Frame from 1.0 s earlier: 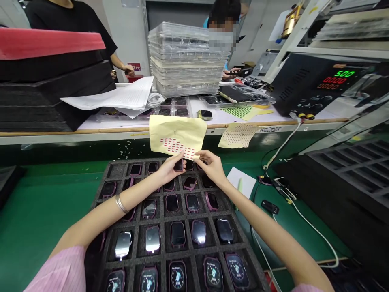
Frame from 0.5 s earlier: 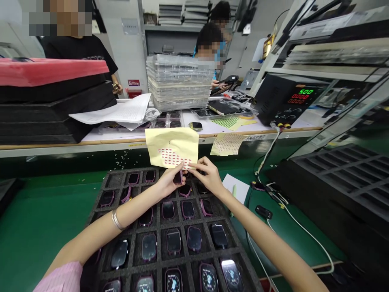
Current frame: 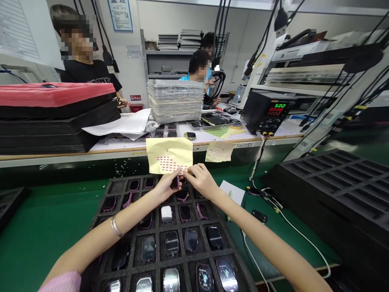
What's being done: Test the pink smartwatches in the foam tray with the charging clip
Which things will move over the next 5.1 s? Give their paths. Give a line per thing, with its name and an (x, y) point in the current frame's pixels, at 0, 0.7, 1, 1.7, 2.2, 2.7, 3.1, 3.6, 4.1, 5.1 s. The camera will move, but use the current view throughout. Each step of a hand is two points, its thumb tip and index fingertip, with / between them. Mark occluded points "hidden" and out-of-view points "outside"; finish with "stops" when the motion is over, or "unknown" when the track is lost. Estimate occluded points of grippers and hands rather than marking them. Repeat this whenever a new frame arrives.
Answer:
pink smartwatch with dark screen: (174, 182) (173, 183) (174, 203) (179, 236) (172, 238) (175, 242) stops
light green pen: (230, 195) (230, 195) (230, 195) (230, 195) (229, 203) (231, 227) (209, 233) (206, 230) stops
small red arrow sticker: hidden (182, 177) (177, 196) (178, 231) (175, 234) (178, 240) stops
left hand: (182, 167)/(183, 172) (177, 165)/(181, 176) (167, 175)/(184, 190) (193, 256)/(187, 208) (172, 248)/(181, 221) (182, 257)/(183, 236) (181, 256)/(177, 238) stops
right hand: (186, 173)/(184, 176) (186, 178)/(184, 183) (178, 194)/(179, 198) (186, 199)/(186, 209) (223, 195)/(223, 189) (207, 211)/(193, 214) (182, 230)/(184, 227) (177, 232)/(180, 240) stops

